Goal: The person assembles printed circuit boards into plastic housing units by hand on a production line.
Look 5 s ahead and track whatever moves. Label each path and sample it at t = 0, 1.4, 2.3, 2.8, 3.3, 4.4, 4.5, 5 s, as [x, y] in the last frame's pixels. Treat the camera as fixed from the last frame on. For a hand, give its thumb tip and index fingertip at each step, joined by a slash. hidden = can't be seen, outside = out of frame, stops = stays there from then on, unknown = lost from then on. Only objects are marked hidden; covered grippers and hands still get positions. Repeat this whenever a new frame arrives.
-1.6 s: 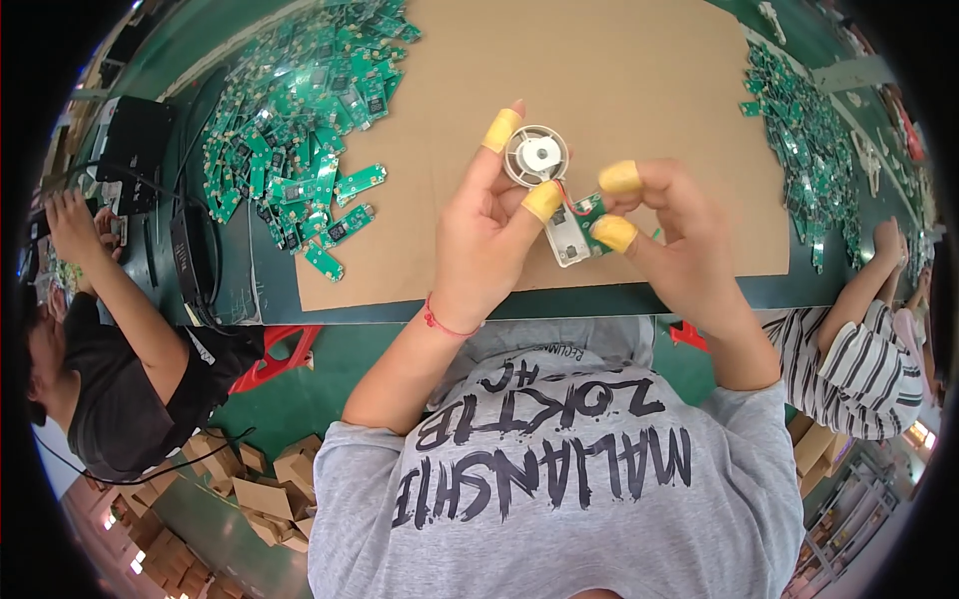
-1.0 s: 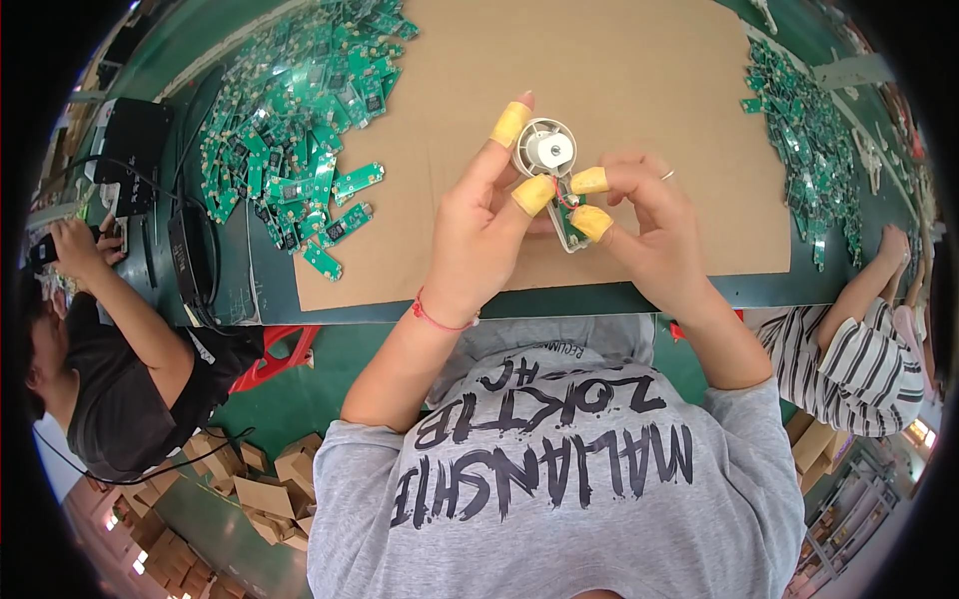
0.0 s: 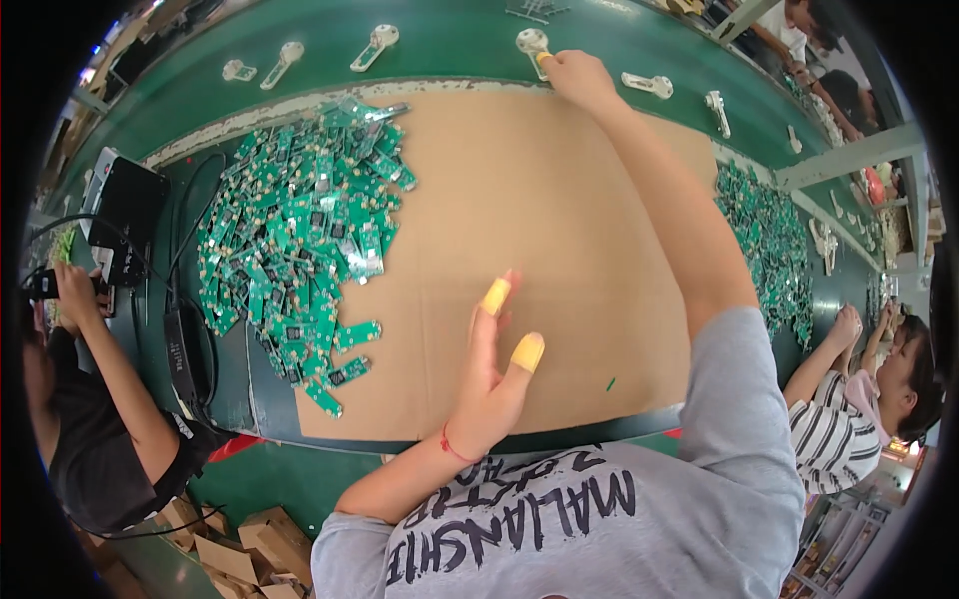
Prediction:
white plastic fan housing: [647, 85] [511, 374] [511, 378] [511, 378] [497, 383] [525, 383] [521, 389] hidden
small green circuit board: hidden hidden hidden [466, 340] [470, 352] [502, 359] hidden hidden
left hand: [533, 342]/[500, 275] [379, 349]/[384, 320] [473, 361]/[482, 335] [466, 357]/[475, 329] [467, 368]/[470, 326] [488, 371]/[506, 316] [492, 374]/[511, 325] [494, 379]/[552, 340]
right hand: [543, 60]/[551, 78] [540, 375]/[524, 366] [528, 362]/[511, 345] [519, 366]/[510, 352] [510, 366]/[504, 357] [522, 366]/[515, 344] [522, 366]/[518, 344] [523, 348]/[521, 311]

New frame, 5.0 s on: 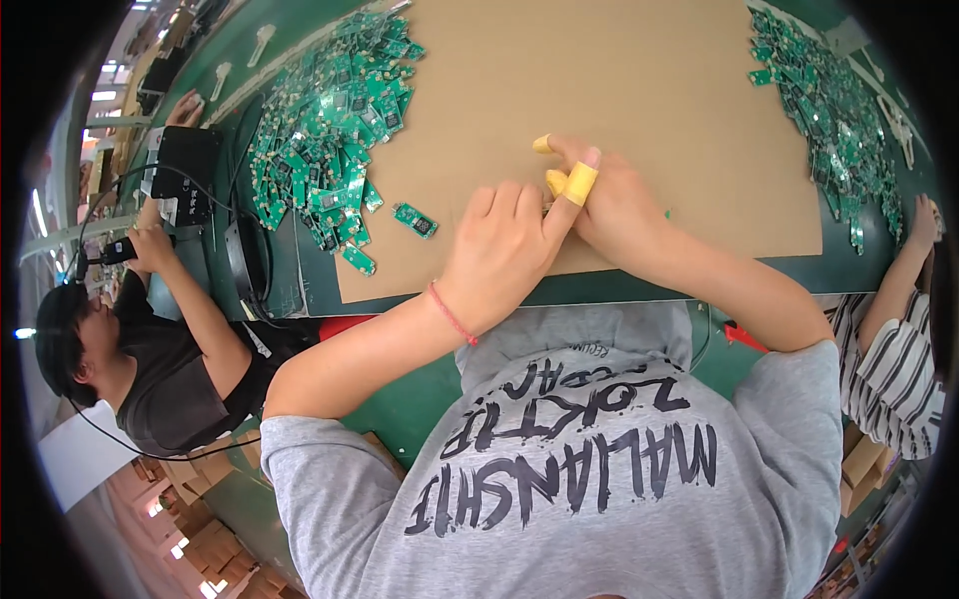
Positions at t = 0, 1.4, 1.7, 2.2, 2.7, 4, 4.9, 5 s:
white plastic fan housing: hidden [561, 218] [575, 220] [625, 265] [611, 262] [580, 272] stops
small green circuit board: hidden [512, 180] [503, 155] [528, 201] [514, 187] [565, 189] [553, 212] [544, 221]
left hand: [531, 220]/[581, 162] [524, 196]/[522, 134] [515, 175]/[509, 124] [516, 182]/[549, 141] [511, 183]/[505, 123] [550, 205]/[562, 155] [568, 194]/[586, 171] [570, 196]/[595, 178]
right hand: [561, 187]/[549, 144] [563, 183]/[547, 155] [568, 185]/[553, 174] [595, 208]/[583, 200] [590, 215]/[582, 197] [578, 223]/[588, 196] [569, 222]/[575, 214] [567, 233]/[574, 224]

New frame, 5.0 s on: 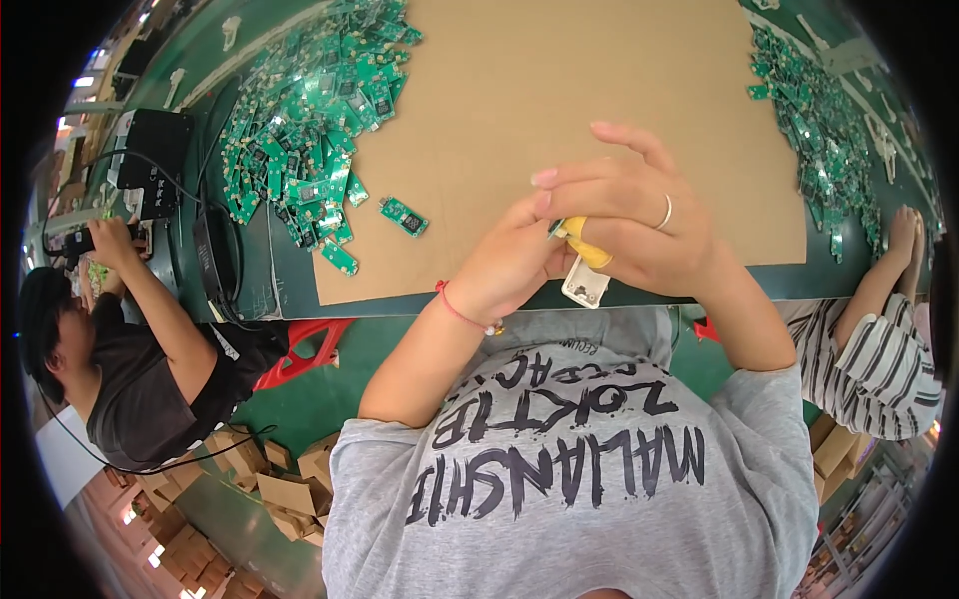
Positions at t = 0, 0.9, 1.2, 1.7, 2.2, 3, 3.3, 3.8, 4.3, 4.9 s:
white plastic fan housing: [589, 279] [547, 171] [558, 169] [564, 159] [511, 48] outside hidden hidden hidden hidden
small green circuit board: [557, 228] [611, 202] [572, 209] [574, 191] [525, 71] outside hidden hidden hidden hidden
small green circuit board: [403, 216] [403, 216] [403, 216] [403, 216] [403, 216] [403, 216] [403, 216] [413, 219] [570, 173] [579, 166]
white plastic fan housing: hidden hidden hidden hidden outside outside [559, 131] [563, 225] [611, 255] [583, 235]
left hand: [573, 200]/[596, 184] [550, 175]/[521, 107] [553, 169]/[522, 101] [541, 158]/[519, 97] [492, 121]/[403, 65] outside [527, 166]/[538, 150] [397, 226]/[419, 193] [547, 192]/[551, 165] [538, 214]/[550, 190]
right hand: [574, 240]/[585, 232] [653, 181]/[637, 165] [614, 193]/[595, 181] [588, 187]/[599, 153] [534, 68]/[537, 92] outside [576, 132]/[556, 104] [592, 208]/[580, 199] [600, 215]/[587, 203] [602, 205]/[613, 189]

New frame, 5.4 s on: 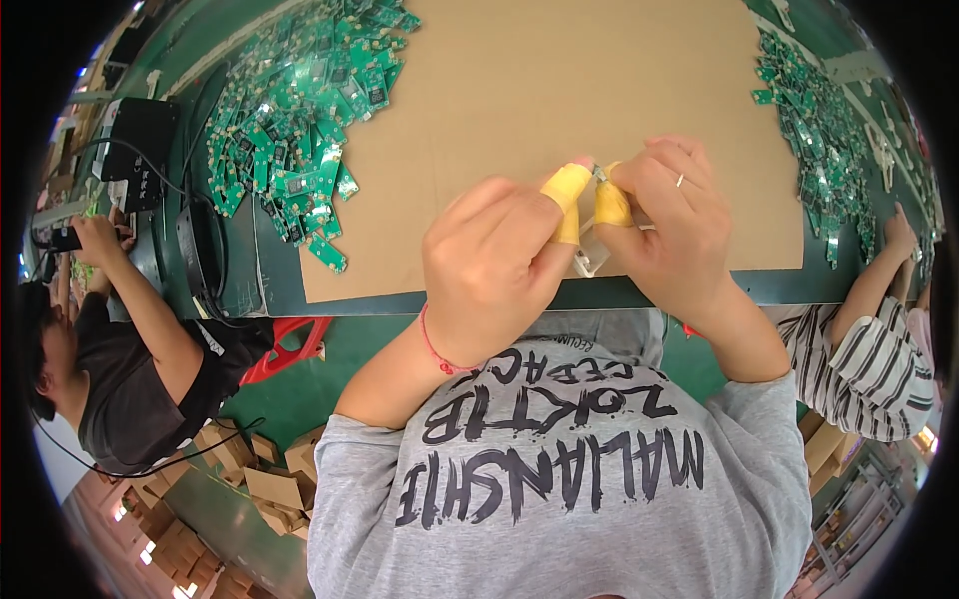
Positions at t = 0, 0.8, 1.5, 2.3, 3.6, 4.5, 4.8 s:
small green circuit board: [596, 172] [552, 228] [597, 128] [585, 212] [579, 206] outside outside
white plastic fan housing: [593, 255] [568, 272] [564, 207] [561, 176] [563, 170] outside outside
left hand: [548, 220]/[554, 213] [582, 222]/[613, 211] [572, 204]/[564, 119] [561, 171]/[522, 89] [554, 159]/[533, 88] [458, 33]/outside outside
right hand: [601, 202]/[624, 193] [581, 254]/[597, 240] [630, 167]/[626, 152] [597, 199]/[597, 168] [594, 194]/[593, 166] outside/[555, 11] outside

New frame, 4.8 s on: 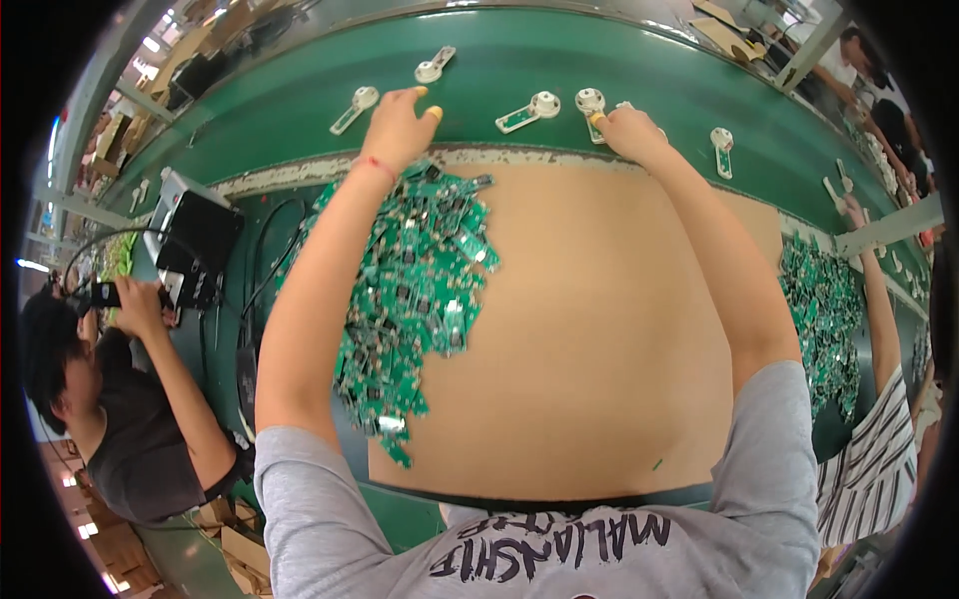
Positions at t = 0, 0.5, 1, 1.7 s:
small green circuit board: [596, 126] [553, 122] hidden hidden
white plastic fan housing: [592, 112] [558, 111] hidden hidden
white plastic fan housing: [435, 64] [484, 52] [710, 315] [710, 315]
white plastic fan housing: [629, 109] [642, 141] [618, 400] [604, 426]
left hand: [433, 113]/[418, 90] [480, 78]/[474, 54] [653, 292]/[674, 265] [440, 312]/[439, 287]
right hand: [596, 119]/[610, 133] [660, 163]/[658, 145] [651, 424]/[642, 411] [624, 441]/[621, 437]

